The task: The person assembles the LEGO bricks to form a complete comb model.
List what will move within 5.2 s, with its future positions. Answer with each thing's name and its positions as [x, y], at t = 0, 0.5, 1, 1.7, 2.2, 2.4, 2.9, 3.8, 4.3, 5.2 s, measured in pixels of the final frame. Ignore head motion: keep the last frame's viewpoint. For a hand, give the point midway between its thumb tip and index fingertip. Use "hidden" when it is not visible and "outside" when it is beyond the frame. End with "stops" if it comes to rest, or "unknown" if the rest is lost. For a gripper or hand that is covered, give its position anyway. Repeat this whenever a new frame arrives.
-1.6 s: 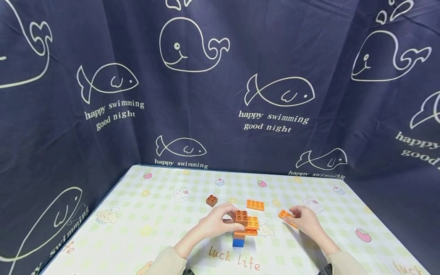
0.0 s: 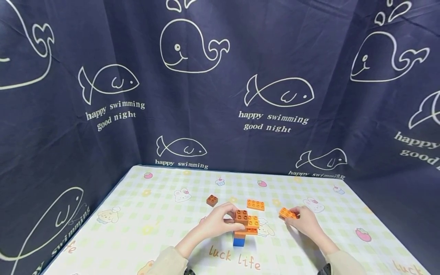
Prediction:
orange 2x4 LEGO plate: [289, 215] [287, 213] [283, 209] [275, 207] [271, 206] [268, 206] [261, 206] [252, 210] [250, 213] [249, 214]
right hand: [293, 217] [290, 214] [286, 211] [277, 207] [272, 206] [269, 206] [263, 206] [253, 211] [251, 214] [249, 215]

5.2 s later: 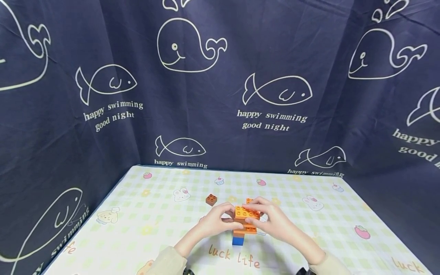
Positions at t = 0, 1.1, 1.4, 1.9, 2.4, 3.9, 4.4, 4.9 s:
left hand: [245, 223] [245, 223] [245, 223] [245, 223] [245, 224] [222, 192] [220, 192] [218, 196]

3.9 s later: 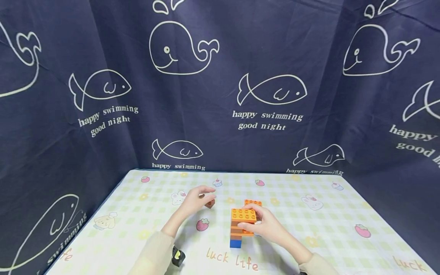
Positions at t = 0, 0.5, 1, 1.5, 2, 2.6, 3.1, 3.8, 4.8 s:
brown 2x2 LEGO brick: [209, 202] [209, 202] [209, 202] [209, 203] [208, 205] [208, 206] [209, 204] [216, 204] [226, 200]
left hand: [219, 194] [217, 194] [215, 198] [213, 201] [213, 206] [213, 208] [215, 205] [221, 204] [230, 199]

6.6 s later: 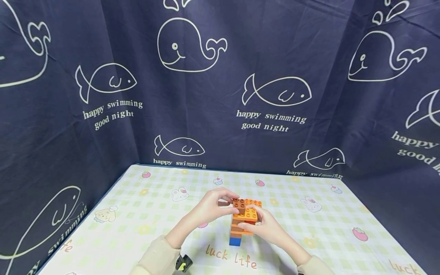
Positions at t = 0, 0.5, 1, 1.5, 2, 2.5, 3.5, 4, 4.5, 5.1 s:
right hand: [244, 218] [244, 217] [244, 218] [244, 218] [243, 217] [243, 218] [245, 218] [249, 218] [256, 220] [262, 214]

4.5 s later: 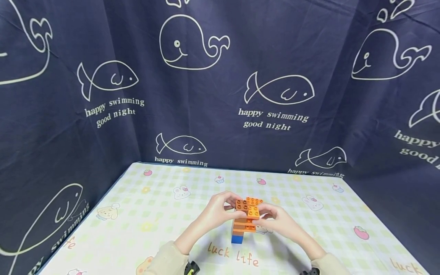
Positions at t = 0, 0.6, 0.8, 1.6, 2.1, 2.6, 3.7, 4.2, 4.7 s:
right hand: [258, 218] [264, 213] [265, 211] [267, 206] [265, 201] [262, 198] [261, 202] [264, 206] [263, 205]

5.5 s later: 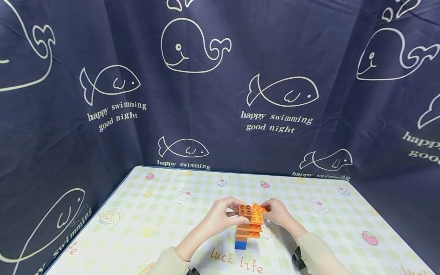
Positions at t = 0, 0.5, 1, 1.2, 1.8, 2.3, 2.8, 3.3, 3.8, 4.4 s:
orange 2x4 LEGO plate: [261, 209] [263, 208] [266, 205] [266, 205] [264, 201] [263, 199] [260, 199] [258, 199] [254, 202] [253, 207]
right hand: [267, 213] [268, 211] [270, 206] [269, 207] [268, 202] [267, 200] [263, 200] [260, 200] [257, 202] [255, 206]

